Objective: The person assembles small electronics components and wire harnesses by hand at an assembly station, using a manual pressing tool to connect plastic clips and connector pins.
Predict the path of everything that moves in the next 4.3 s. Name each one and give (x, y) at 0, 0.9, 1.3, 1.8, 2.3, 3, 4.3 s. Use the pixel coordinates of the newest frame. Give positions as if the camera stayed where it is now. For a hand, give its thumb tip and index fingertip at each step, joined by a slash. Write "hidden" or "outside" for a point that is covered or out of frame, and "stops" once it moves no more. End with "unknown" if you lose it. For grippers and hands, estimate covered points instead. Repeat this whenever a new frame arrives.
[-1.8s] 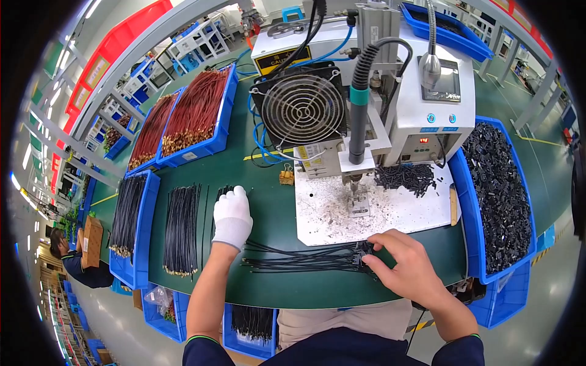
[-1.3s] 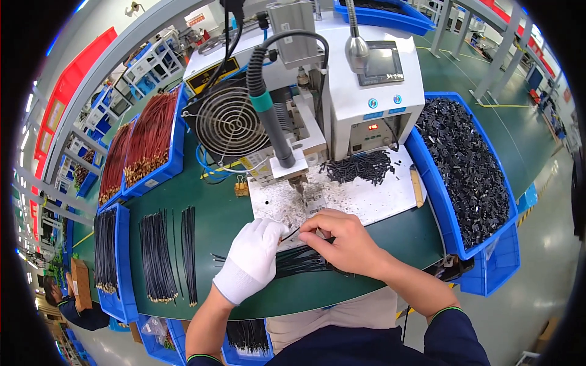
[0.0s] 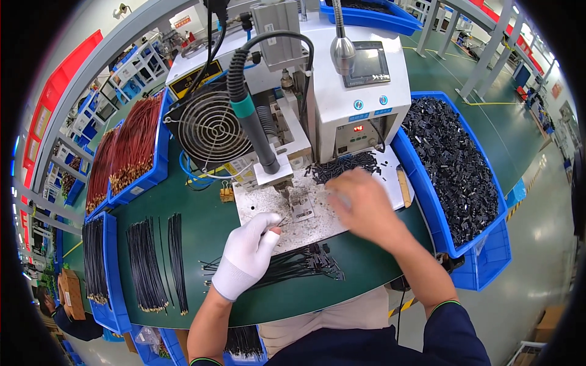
thin black cable: (261, 235) (254, 242) (254, 241) (254, 241) (260, 242) (254, 242) (248, 225)
left hand: (275, 232)/(275, 223) (285, 234)/(284, 229) (287, 235)/(286, 230) (286, 236)/(286, 232) (293, 237)/(291, 225) (280, 234)/(279, 225) (280, 213)/(280, 209)
right hand: (329, 201)/(327, 197) (306, 229)/(304, 223) (306, 230)/(305, 223) (306, 230)/(304, 221) (300, 234)/(298, 223) (440, 184)/(440, 178) (300, 207)/(300, 200)

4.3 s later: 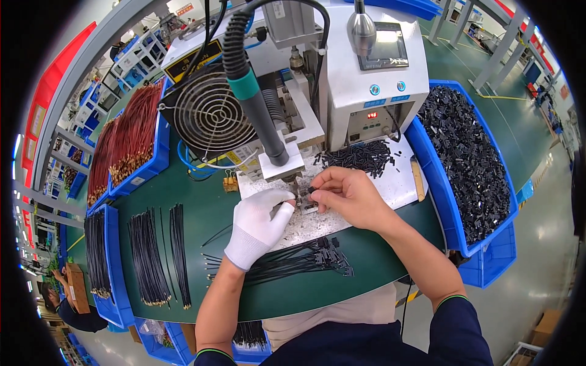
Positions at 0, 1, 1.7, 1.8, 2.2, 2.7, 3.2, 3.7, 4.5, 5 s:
thin black cable: (254, 217) (255, 215) (254, 215) (255, 215) (254, 214) (254, 214) (253, 216) (255, 238) hidden hidden
small black plastic connector: (311, 190) (303, 196) (303, 195) (303, 195) (303, 195) (303, 195) (305, 201) (310, 228) hidden hidden
left hand: (288, 205)/(288, 200) (289, 202)/(290, 198) (288, 204)/(289, 199) (289, 204)/(289, 199) (289, 203)/(290, 199) (289, 202)/(290, 199) (290, 209)/(289, 202) (282, 237)/(280, 230) (270, 278)/(260, 259) (288, 282)/(286, 266)
right hand: (309, 199)/(309, 191) (306, 203)/(305, 192) (306, 202)/(305, 192) (306, 202)/(305, 192) (306, 202)/(305, 192) (306, 203)/(306, 193) (311, 206)/(308, 197) (315, 233)/(314, 226) (344, 265)/(346, 244) (342, 272)/(345, 250)

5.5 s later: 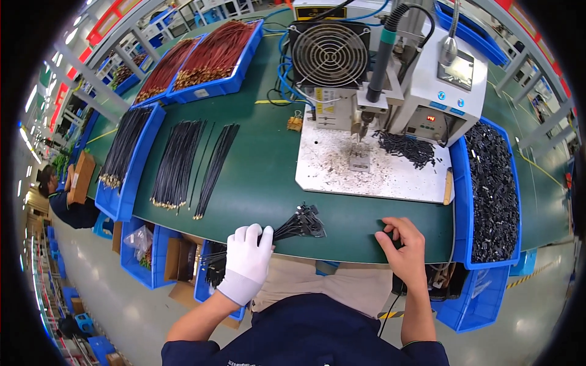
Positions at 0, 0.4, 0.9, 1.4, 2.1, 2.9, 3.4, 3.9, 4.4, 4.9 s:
bundle of black cables with connectors: (273, 235) (271, 246) (229, 295) (227, 270) hidden hidden hidden hidden hidden hidden
thin black cable: hidden hidden hidden hidden hidden (239, 162) (239, 157) (254, 156) (299, 192) (305, 195)
left hand: (267, 252)/(266, 230) (260, 257)/(261, 235) (232, 304)/(234, 304) (226, 262)/(227, 260) (221, 258)/(216, 264) (239, 167)/(239, 162) (242, 151)/(243, 149) (252, 154)/(259, 144) (310, 196)/(318, 185) (332, 199)/(329, 197)
right hand: (376, 237)/(381, 223) (375, 238)/(380, 224) (383, 233)/(385, 222) (389, 230)/(393, 222) (387, 231)/(390, 225) (378, 236)/(383, 226) (377, 236)/(382, 227) (373, 234)/(378, 221) (343, 196)/(341, 188) (345, 199)/(346, 192)

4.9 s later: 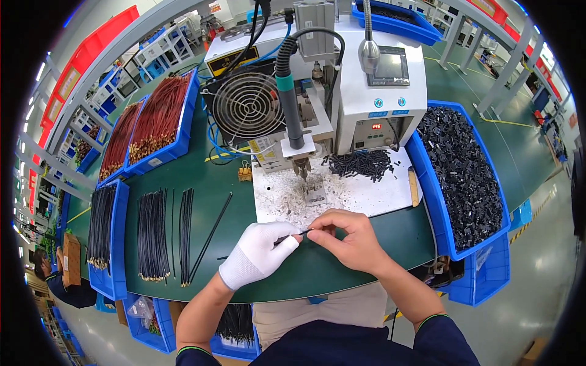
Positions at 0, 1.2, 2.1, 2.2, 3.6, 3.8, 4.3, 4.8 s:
thin black cable: (270, 244) (260, 231) (261, 232) (262, 232) (260, 228) (258, 219) (260, 205) (261, 204)
small black plastic connector: hidden hidden hidden hidden (352, 205) (324, 191) (312, 189) (310, 191)
left hand: (297, 241)/(295, 239) (298, 222)/(300, 216) (302, 224)/(303, 218) (303, 224)/(304, 218) (296, 218)/(297, 211) (294, 207)/(295, 201) (292, 195)/(293, 191) (296, 196)/(297, 192)
right hand: (309, 238)/(309, 230) (350, 200)/(351, 197) (316, 220)/(313, 214) (316, 221)/(313, 214) (342, 218)/(341, 201) (320, 203)/(316, 189) (316, 193)/(313, 184) (312, 196)/(309, 186)

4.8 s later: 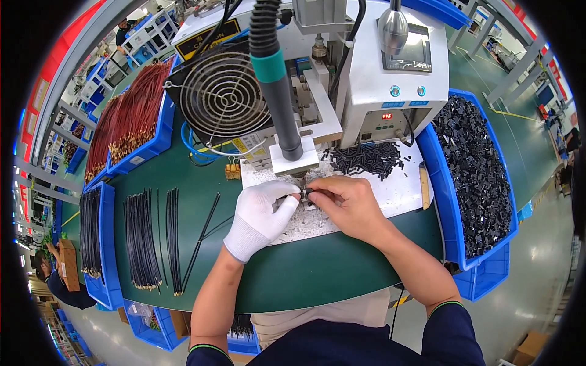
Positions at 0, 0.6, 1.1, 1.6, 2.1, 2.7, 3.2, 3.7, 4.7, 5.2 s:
thin black cable: (252, 210) (252, 208) (250, 209) (250, 208) (250, 207) (255, 246) (270, 268) stops
thin black cable: (199, 242) (199, 242) (199, 242) (199, 242) (199, 242) (199, 242) (198, 241) (200, 238) (229, 254) (258, 254)
small black plastic connector: (309, 192) (309, 192) (308, 192) (308, 192) (309, 192) (322, 230) (328, 268) stops
left hand: (292, 198)/(293, 193) (292, 198)/(293, 193) (293, 198)/(295, 190) (294, 197)/(294, 192) (294, 198)/(292, 196) (271, 240)/(269, 230) (207, 216)/(207, 214) (208, 217)/(206, 208) (238, 241)/(240, 234) (289, 246)/(286, 236)
right hand: (311, 197)/(307, 185) (310, 196)/(307, 185) (311, 196)/(307, 184) (311, 196)/(307, 184) (312, 196)/(307, 184) (326, 239)/(323, 226) (332, 269)/(335, 249) (325, 269)/(327, 252) (304, 252)/(303, 232) (299, 242)/(299, 236)

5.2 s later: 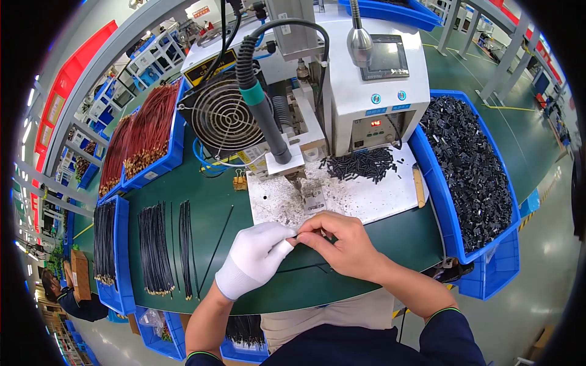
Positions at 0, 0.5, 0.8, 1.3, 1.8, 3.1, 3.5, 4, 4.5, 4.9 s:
thin black cable: (264, 253) (263, 241) (263, 241) (264, 241) (261, 241) (263, 242) (261, 242) (243, 223) (253, 216) (256, 214)
small black plastic connector: hidden hidden hidden hidden hidden hidden (364, 207) (331, 197) (310, 196) (310, 197)
left hand: (292, 245)/(288, 237) (291, 231)/(291, 226) (295, 227)/(296, 221) (303, 233)/(305, 227) (303, 233)/(304, 228) (296, 231)/(296, 225) (293, 229)/(292, 224) (285, 210)/(284, 206) (290, 206)/(290, 199) (289, 203)/(288, 197)
right hand: (299, 240)/(299, 235) (351, 206)/(352, 198) (383, 180)/(384, 179) (328, 223)/(327, 219) (324, 223)/(322, 218) (463, 178)/(464, 171) (364, 217)/(361, 203) (330, 205)/(325, 192) (313, 200)/(309, 191) (312, 200)/(309, 191)

